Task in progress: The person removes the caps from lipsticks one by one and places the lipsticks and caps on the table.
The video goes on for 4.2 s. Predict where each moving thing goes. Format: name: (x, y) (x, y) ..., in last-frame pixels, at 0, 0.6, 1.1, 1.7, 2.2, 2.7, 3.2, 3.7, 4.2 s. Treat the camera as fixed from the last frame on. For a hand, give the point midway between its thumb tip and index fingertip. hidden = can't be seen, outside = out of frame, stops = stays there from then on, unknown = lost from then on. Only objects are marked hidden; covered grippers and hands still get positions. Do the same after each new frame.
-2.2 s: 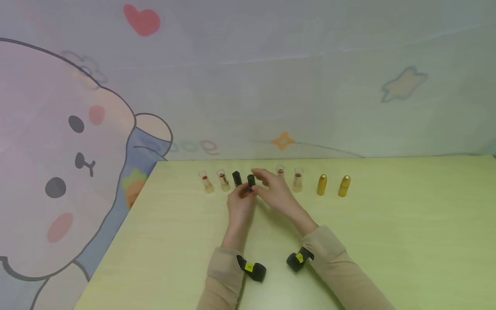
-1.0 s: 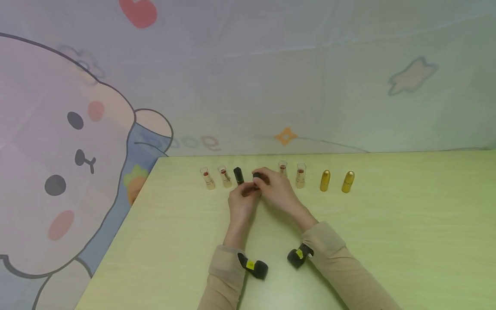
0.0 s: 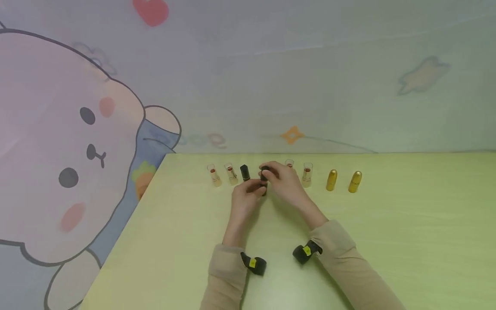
black lipstick with pink tip: (263, 189) (263, 195) (262, 198) (258, 204) (254, 206) (252, 205) (247, 202) (244, 200) (244, 199)
round black lipstick cap: (264, 173) (265, 178) (265, 180) (261, 186) (256, 188) (257, 186) (260, 185) (256, 193) (256, 201)
left hand: (270, 183) (269, 187) (270, 190) (266, 195) (262, 197) (260, 198) (255, 196) stops
right hand: (267, 168) (267, 172) (268, 174) (265, 178) (261, 181) (262, 180) (265, 178) (262, 186) (260, 195)

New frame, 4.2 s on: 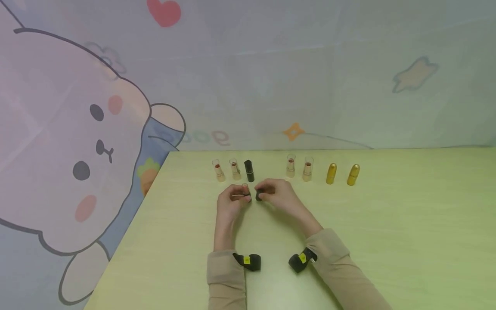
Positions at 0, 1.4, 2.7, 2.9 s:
left hand: (255, 190) (255, 194) (250, 181) (250, 179)
right hand: (263, 189) (261, 193) (269, 176) (268, 173)

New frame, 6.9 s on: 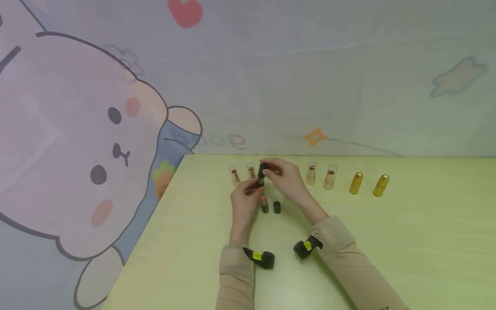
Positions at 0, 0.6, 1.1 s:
black lipstick with gold sleeve: (261, 183) (256, 184) (250, 192)
left hand: (267, 181) (264, 183) (260, 193)

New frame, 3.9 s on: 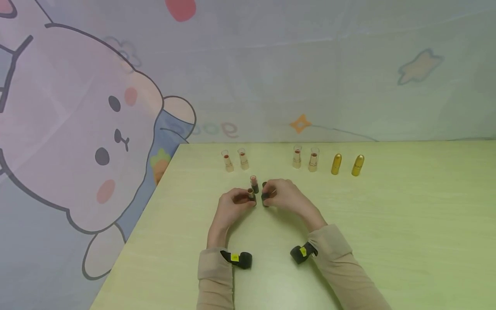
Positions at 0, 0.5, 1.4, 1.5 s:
left hand: (260, 195) (256, 195) (245, 179) (245, 177)
right hand: (270, 195) (271, 194) (273, 169) (272, 168)

